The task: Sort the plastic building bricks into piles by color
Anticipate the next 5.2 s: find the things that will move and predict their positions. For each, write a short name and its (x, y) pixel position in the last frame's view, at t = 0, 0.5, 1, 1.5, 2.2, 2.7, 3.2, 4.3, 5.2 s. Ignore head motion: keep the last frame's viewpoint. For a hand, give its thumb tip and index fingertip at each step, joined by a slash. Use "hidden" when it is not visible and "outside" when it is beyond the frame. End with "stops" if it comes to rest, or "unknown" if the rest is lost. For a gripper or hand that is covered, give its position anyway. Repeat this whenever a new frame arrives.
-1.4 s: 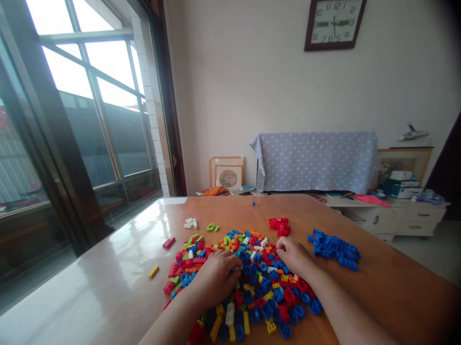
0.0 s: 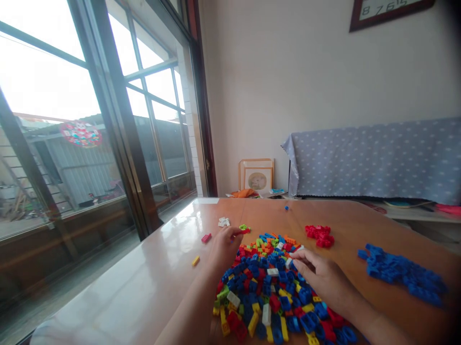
pink long brick: (245, 232) (204, 226) (205, 240) stops
left hand: (242, 237)/(244, 237) (205, 229)/(204, 232) (204, 243)/(203, 243) (200, 246)/(202, 245) (237, 246)/(239, 246) (259, 268)/(262, 255) (259, 272)/(260, 262) (254, 263)/(257, 256) (257, 259)/(260, 254)
right hand: (296, 263)/(292, 263) (297, 262)/(295, 269) (298, 261)/(296, 268) (298, 261)/(297, 268) (314, 251)/(309, 255) (304, 261)/(297, 262) (297, 270)/(292, 262) (307, 263)/(299, 255) (336, 249)/(339, 252)

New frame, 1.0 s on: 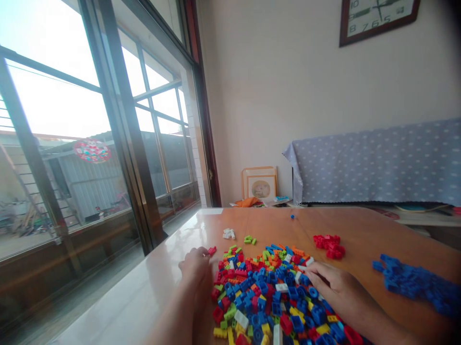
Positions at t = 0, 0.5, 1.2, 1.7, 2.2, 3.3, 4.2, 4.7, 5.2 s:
small blue brick: hidden hidden hidden hidden hidden hidden (347, 260) (356, 261) (422, 305)
small blue brick: hidden hidden hidden hidden hidden hidden hidden (267, 260) (299, 253)
left hand: (210, 256)/(209, 256) (206, 259)/(208, 258) (244, 259)/(246, 259) (268, 282)/(270, 268) (267, 287)/(268, 275) (262, 277)/(265, 270) (265, 273)/(268, 267) (271, 266)/(272, 262) (308, 260)/(304, 253)
right hand: (308, 274)/(307, 282) (308, 274)/(308, 282) (324, 263)/(320, 268) (315, 274)/(307, 275) (308, 284)/(302, 275) (318, 276)/(309, 267) (348, 260)/(352, 263) (358, 261)/(360, 264) (421, 301)/(425, 303)

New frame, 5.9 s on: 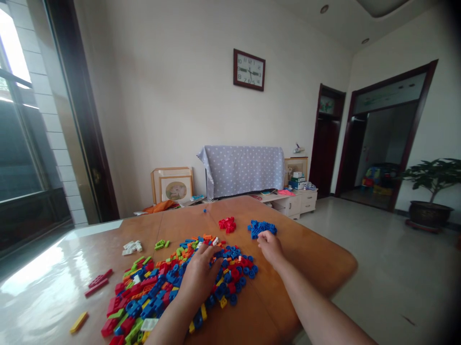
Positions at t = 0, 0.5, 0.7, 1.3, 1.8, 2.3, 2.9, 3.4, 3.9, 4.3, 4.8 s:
small blue brick: (214, 257) (219, 258) (232, 250) (260, 244) (257, 239) hidden hidden hidden hidden hidden hidden
small blue brick: hidden hidden hidden hidden hidden hidden hidden (198, 266) (214, 255) (225, 247) (267, 238)
left hand: (220, 258)/(223, 252) (223, 265)/(226, 251) (224, 264)/(224, 244) (215, 255)/(216, 246) (207, 251)/(208, 247) (205, 276)/(210, 263) (193, 257)/(200, 253) (199, 274)/(205, 266) unknown
right hand: (258, 237)/(257, 238) (220, 259)/(220, 259) (234, 250)/(233, 249) (263, 241)/(260, 237) (260, 243)/(257, 238) (256, 239)/(256, 245) (257, 240)/(258, 246) (257, 242)/(256, 246) (225, 255)/(222, 245) (228, 250)/(225, 245) (267, 241)/(267, 237)

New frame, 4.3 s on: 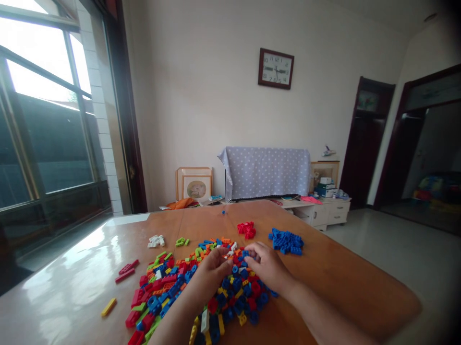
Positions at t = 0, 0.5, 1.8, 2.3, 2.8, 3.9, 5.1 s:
small blue brick: (246, 254) (292, 249) hidden hidden hidden hidden hidden
pink long brick: hidden hidden hidden hidden hidden (223, 262) (121, 282)
left hand: (237, 260)/(234, 254) (232, 255)/(229, 253) (226, 282)/(232, 274) (225, 281)/(230, 276) (228, 281)/(233, 273) (225, 263)/(224, 270) (122, 282)/(119, 286)
right hand: (250, 257)/(246, 252) (292, 253)/(291, 248) (266, 260)/(263, 263) (265, 280)/(259, 278) (262, 277)/(260, 279) (257, 260)/(256, 263) (257, 259)/(257, 264)

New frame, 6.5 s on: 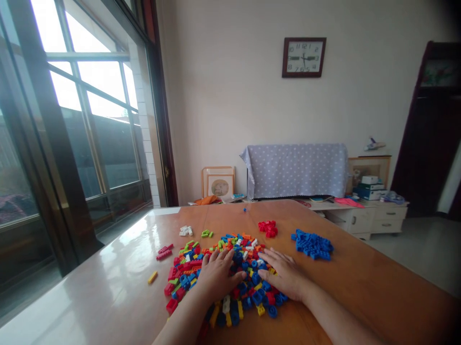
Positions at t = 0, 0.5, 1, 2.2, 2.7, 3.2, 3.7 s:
left hand: (245, 275)/(236, 251) (237, 268)/(238, 264) (227, 262)/(239, 250) (224, 258)/(230, 249) (227, 258)/(232, 255) (228, 260)/(232, 258) (229, 259)/(233, 259)
right hand: (262, 273)/(259, 255) (268, 261)/(263, 258) (270, 256)/(265, 255) (267, 247)/(269, 256) (267, 247)/(268, 256) (265, 250)/(266, 258) (259, 253)/(260, 255)

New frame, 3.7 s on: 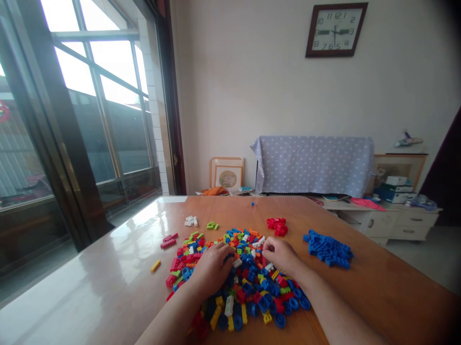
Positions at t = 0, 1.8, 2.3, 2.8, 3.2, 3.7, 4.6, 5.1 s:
pink long brick: hidden (154, 243) (156, 249) (164, 247) (170, 246) stops
left hand: (234, 257)/(238, 256) (150, 250)/(151, 253) (154, 248)/(153, 244) unknown
right hand: (267, 252)/(267, 254) (257, 251)/(256, 256) (259, 248)/(257, 254) (264, 243)/(260, 248) (242, 287)/(237, 259) (250, 267)/(243, 256) (269, 244)/(261, 241) (276, 249)/(271, 251)

